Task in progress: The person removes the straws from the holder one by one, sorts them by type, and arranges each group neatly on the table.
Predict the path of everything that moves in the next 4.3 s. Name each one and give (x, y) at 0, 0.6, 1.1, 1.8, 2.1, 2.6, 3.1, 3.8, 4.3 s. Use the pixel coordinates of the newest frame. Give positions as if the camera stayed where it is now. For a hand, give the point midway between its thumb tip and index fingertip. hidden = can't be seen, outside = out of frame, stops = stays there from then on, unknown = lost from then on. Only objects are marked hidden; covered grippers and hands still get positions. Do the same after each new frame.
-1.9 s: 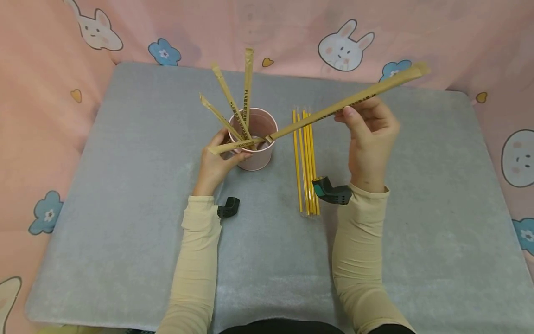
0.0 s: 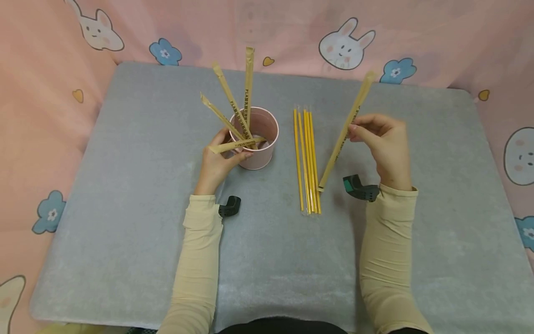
brown paper-wrapped straw: (346, 131) (334, 147) (326, 151) (321, 153) (319, 157) (319, 161) stops
right hand: (356, 125) (342, 137) (335, 138) (330, 140) (327, 143) stops

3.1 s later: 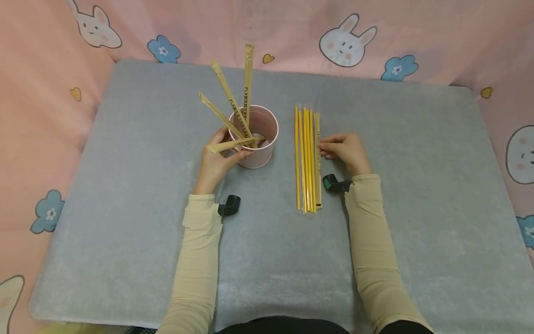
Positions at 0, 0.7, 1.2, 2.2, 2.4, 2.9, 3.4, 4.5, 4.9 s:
brown paper-wrapped straw: (234, 144) (234, 144) (234, 144) (234, 144) (234, 144) (234, 144) (232, 145) (245, 140) (269, 119)
right hand: (326, 144) (326, 145) (328, 146) (312, 137) (297, 138) (262, 138) (250, 143) (255, 142) (276, 128)

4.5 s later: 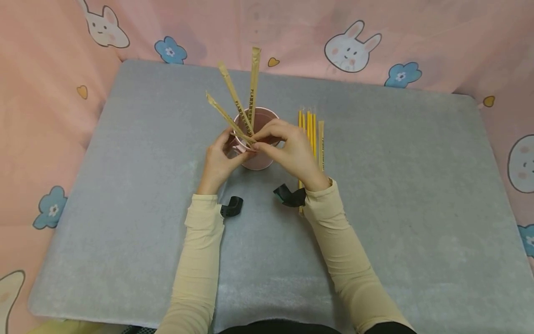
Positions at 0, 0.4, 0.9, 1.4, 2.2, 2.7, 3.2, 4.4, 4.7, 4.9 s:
brown paper-wrapped straw: (249, 141) (274, 121) (297, 112) (324, 105) (356, 102) (372, 100) (374, 102) (343, 153) (338, 158) (337, 159)
right hand: (260, 144) (281, 130) (300, 120) (327, 110) (356, 106) (371, 104) (374, 107) (352, 142) (346, 147) (344, 147)

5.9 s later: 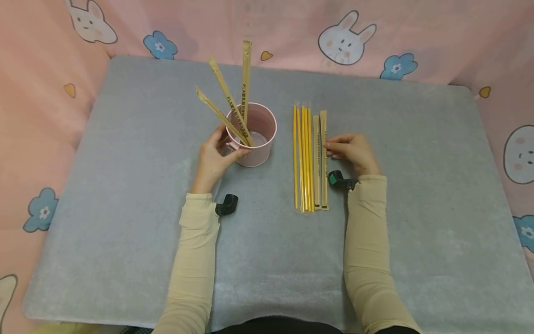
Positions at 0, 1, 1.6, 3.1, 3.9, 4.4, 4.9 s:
right hand: (331, 144) (329, 144) (330, 145) (332, 143) (307, 132) (276, 127) (247, 124)

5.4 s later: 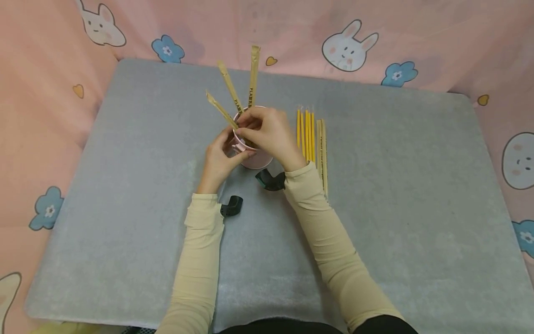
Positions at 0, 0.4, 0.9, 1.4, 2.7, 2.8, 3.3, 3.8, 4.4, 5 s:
brown paper-wrapped straw: (229, 119) (230, 124) (233, 120) (252, 112) (350, 85) (354, 88) (356, 123) (350, 146) (340, 156) (334, 159)
right hand: (245, 127) (243, 132) (245, 135) (259, 124) (357, 83) (361, 85) (366, 111) (359, 134) (346, 142) (340, 144)

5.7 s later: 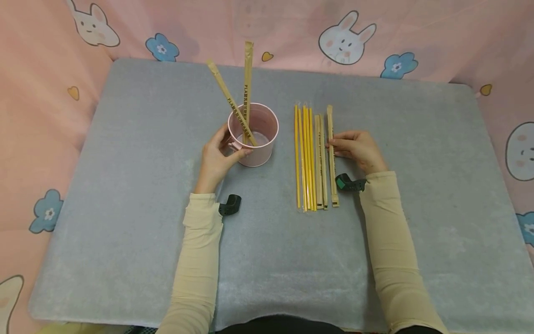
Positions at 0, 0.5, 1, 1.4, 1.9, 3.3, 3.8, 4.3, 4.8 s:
brown paper-wrapped straw: (332, 156) (331, 158) (328, 158) (327, 159) (326, 166) stops
right hand: (335, 140) (336, 142) (335, 142) (335, 143) (337, 144) (326, 131) (319, 127) (292, 125) (266, 118)

